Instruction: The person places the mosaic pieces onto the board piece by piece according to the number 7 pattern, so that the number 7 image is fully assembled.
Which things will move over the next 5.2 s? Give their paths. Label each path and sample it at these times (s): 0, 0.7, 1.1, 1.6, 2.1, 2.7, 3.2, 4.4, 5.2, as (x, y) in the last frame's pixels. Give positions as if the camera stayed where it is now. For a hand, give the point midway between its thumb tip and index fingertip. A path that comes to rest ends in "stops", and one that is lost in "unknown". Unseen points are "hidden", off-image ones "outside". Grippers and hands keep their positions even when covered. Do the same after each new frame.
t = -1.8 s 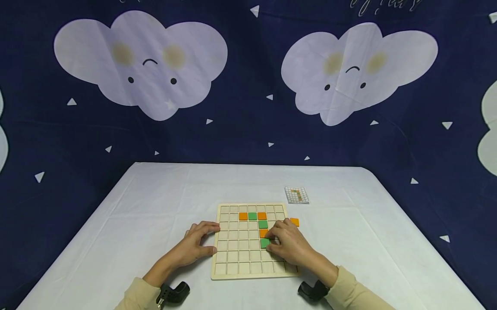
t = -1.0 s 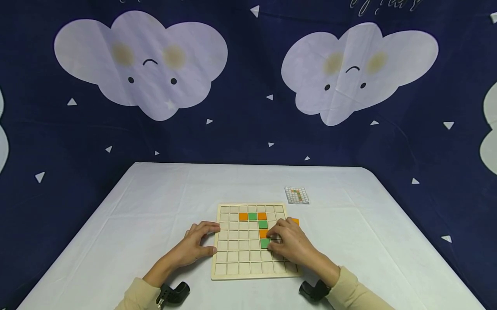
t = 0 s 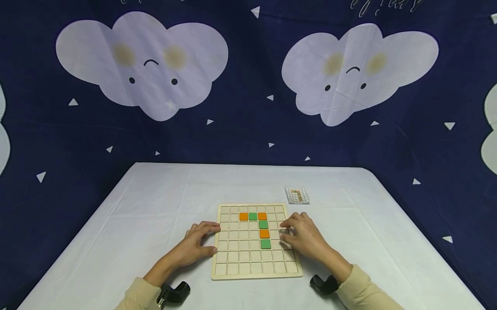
right hand: (282, 233) (289, 227) (292, 224) (295, 223) (298, 223) (299, 224) (299, 223) (300, 222) (297, 226)

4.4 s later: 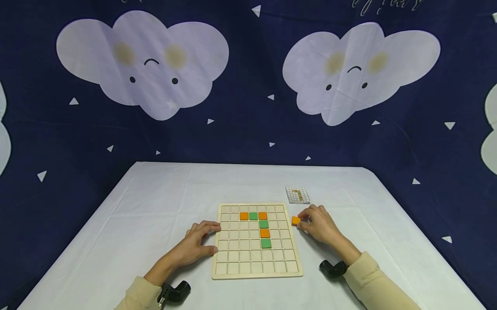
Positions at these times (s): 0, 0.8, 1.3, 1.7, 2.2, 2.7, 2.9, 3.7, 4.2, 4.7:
orange square mosaic tile: (296, 220) (293, 224) (292, 228) (289, 231) (285, 236) (280, 242) (279, 243) (271, 250) (269, 253) (267, 254)
right hand: (300, 221) (297, 225) (296, 229) (293, 233) (289, 238) (285, 243) (283, 244) (275, 252) (272, 255) (271, 256)

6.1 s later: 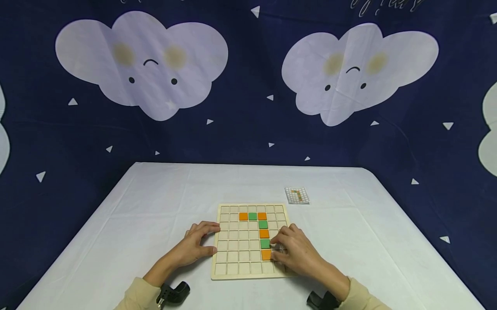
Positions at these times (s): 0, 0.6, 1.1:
right hand: (272, 251) (278, 243) (282, 239)

